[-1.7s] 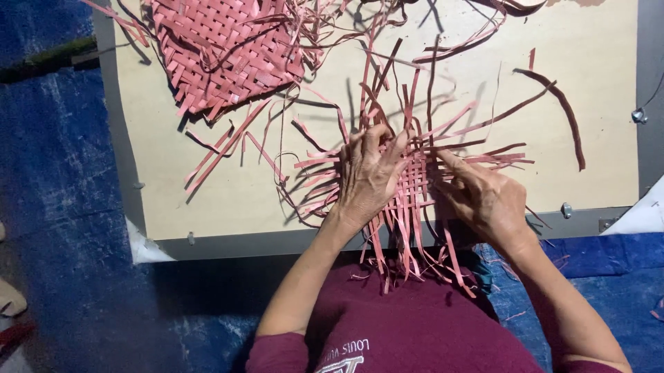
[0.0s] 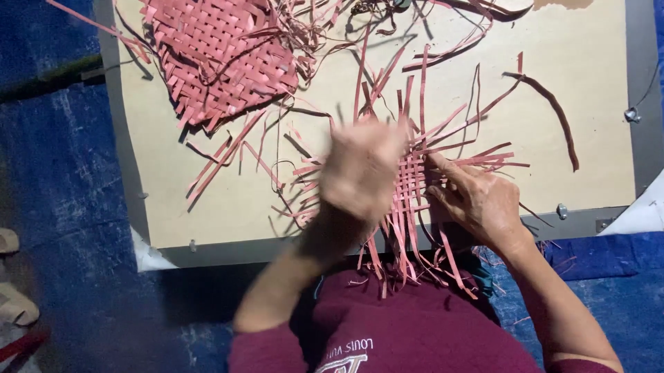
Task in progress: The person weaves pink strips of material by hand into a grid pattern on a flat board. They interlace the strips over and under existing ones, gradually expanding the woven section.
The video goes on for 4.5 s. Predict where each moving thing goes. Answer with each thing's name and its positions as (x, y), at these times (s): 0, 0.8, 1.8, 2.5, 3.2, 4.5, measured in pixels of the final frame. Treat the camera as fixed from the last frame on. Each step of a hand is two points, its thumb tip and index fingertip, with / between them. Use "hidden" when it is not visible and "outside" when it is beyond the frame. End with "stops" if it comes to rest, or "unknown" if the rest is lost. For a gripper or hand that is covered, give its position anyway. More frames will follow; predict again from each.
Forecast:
small pink woven grid with long loose strip ends: (394, 178) (389, 179) (386, 181) stops
left hand: (360, 164)/(360, 129) (393, 146)/(395, 150) (388, 140)/(385, 140) (387, 138)/(394, 140) (390, 143)/(394, 126) (372, 132)/(380, 138)
right hand: (432, 188)/(431, 151) (439, 192)/(425, 160) (421, 170)/(405, 150) (409, 167)/(393, 151) (410, 168)/(398, 138) (405, 173)/(392, 148)

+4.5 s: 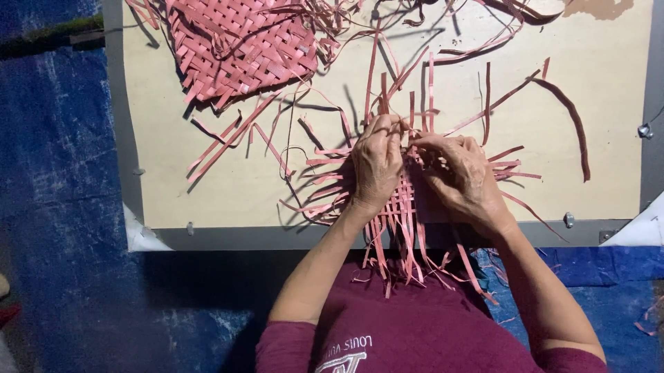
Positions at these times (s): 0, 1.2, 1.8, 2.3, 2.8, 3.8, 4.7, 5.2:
left hand: (394, 128)/(401, 135) (413, 148)/(415, 128) (408, 133)/(410, 130) (407, 135)/(409, 120) (399, 166)/(404, 125) (410, 170)/(396, 142) (408, 167)/(407, 143) (406, 168)/(398, 155)
right hand: (426, 173)/(416, 146) (434, 162)/(430, 139) (431, 126)/(431, 97) (434, 138)/(432, 123) (432, 137)/(432, 127) (448, 141)/(452, 135) (439, 156)/(438, 144) (436, 165)/(432, 147)

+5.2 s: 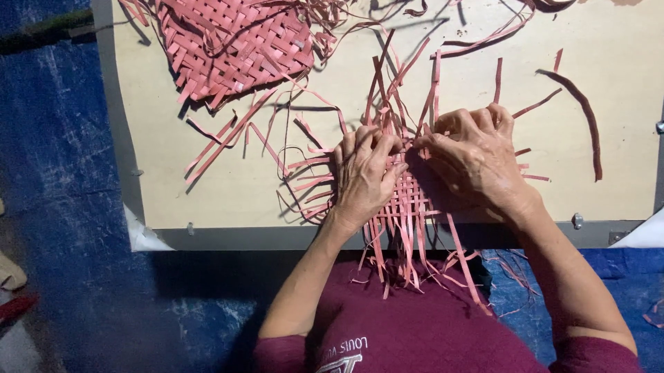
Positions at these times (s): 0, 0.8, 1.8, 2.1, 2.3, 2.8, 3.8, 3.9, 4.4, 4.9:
left hand: (404, 166)/(396, 153) (403, 163)/(397, 150) (404, 164)/(404, 148) (405, 165)/(404, 149) (402, 166)/(401, 151) (396, 169)/(414, 143) (409, 171)/(433, 139) (408, 169)/(431, 138) (410, 172)/(439, 139) (412, 166)/(447, 131)
right hand: (437, 162)/(432, 143) (440, 155)/(437, 141) (431, 151)/(441, 149) (427, 154)/(429, 142) (429, 156)/(427, 146) (435, 155)/(430, 146) (446, 200)/(430, 174) (442, 202)/(428, 174) (441, 198)/(430, 163) (454, 194)/(441, 164)

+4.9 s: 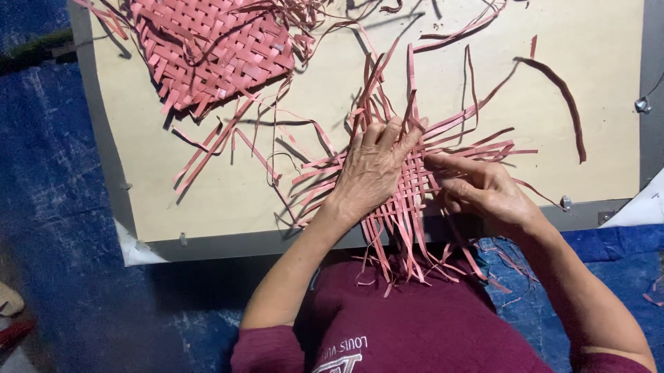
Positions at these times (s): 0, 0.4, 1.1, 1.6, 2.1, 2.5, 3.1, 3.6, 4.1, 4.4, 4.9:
small pink woven grid with long loose strip ends: (394, 172) (398, 171) (390, 171) (391, 173) (390, 172) (388, 169) (388, 170) (385, 170) (379, 173) stops
left hand: (395, 158)/(426, 121) (396, 156)/(422, 119) (395, 156)/(415, 128) (394, 153)/(412, 123) (366, 169)/(388, 136) (350, 162)/(368, 130) (361, 157)/(369, 133) (337, 161)/(347, 138) (345, 184)/(329, 146) (348, 184)/(338, 142) (352, 180)/(339, 140)
right hand: (437, 182)/(423, 154) (445, 186)/(428, 158) (435, 145)/(425, 121) (430, 139)/(426, 138) (420, 141)/(411, 125) (417, 143)/(406, 141) (406, 152)/(389, 132) (409, 148)/(361, 135) (406, 160)/(356, 140) (406, 158)/(358, 140) (406, 154)/(356, 134)

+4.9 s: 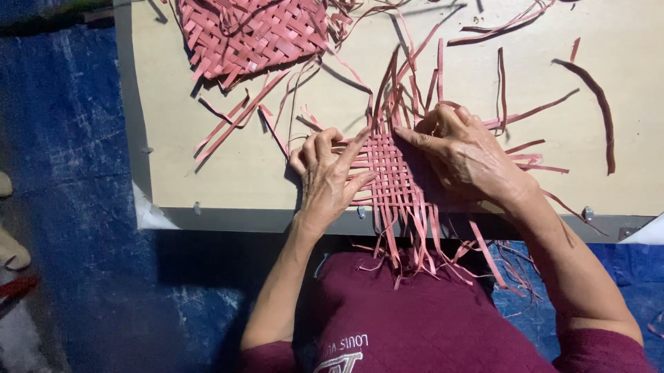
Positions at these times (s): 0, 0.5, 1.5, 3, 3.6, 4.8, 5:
small pink woven grid with long loose strip ends: (403, 168) (404, 167) (416, 166) (413, 164) (422, 159) (417, 145) (418, 144)
left hand: (375, 175)/(368, 133) (372, 176)/(368, 135) (393, 148)/(421, 119) (441, 130)/(430, 128) (395, 141)/(458, 111) (402, 113)/(449, 82) (394, 126)/(446, 96)
right hand: (434, 154)/(387, 128) (427, 148)/(395, 126) (452, 143)/(438, 130) (453, 127)/(450, 121) (489, 159)/(463, 147) (467, 180)/(458, 164) (479, 160)/(479, 133)

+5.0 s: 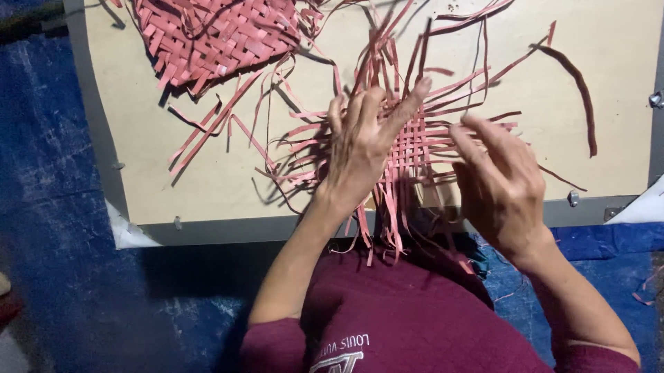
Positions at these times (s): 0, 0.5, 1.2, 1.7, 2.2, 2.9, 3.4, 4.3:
small pink woven grid with long loose strip ends: (394, 141) (382, 147) (397, 159) (404, 159) (408, 157) (406, 158) (404, 160) (401, 163)
left hand: (370, 124)/(418, 91) (374, 194)/(364, 125) (394, 166)/(391, 128) (425, 122)/(427, 102) (433, 105)/(429, 113) (411, 120)/(418, 124) (404, 121)/(422, 121) (401, 125)/(417, 125)
right hand: (457, 155)/(454, 128) (405, 159)/(418, 110) (424, 165)/(434, 120) (425, 166)/(437, 122) (423, 163)/(435, 121) (423, 165)/(440, 117) (421, 166)/(433, 116) (481, 130)/(452, 109)

